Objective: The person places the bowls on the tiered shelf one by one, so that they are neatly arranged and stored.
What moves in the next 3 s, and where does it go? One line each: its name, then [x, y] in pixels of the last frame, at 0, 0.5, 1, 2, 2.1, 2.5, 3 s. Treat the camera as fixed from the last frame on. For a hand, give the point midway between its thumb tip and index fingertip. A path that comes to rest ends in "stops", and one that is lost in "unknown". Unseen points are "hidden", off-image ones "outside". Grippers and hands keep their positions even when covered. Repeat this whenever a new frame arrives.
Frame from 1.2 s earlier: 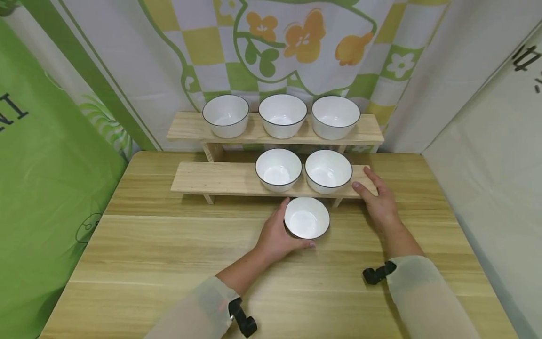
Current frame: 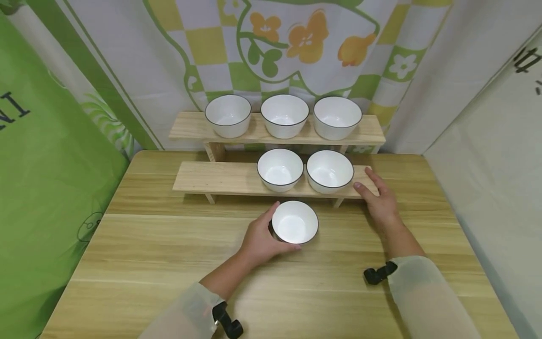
white bowl with black rim: [295, 223] [284, 220] [273, 216] [240, 202] [237, 199] [229, 187] [229, 175]
left hand: [293, 222] [282, 220] [271, 216] [239, 203] [236, 200] [228, 189] [230, 176]

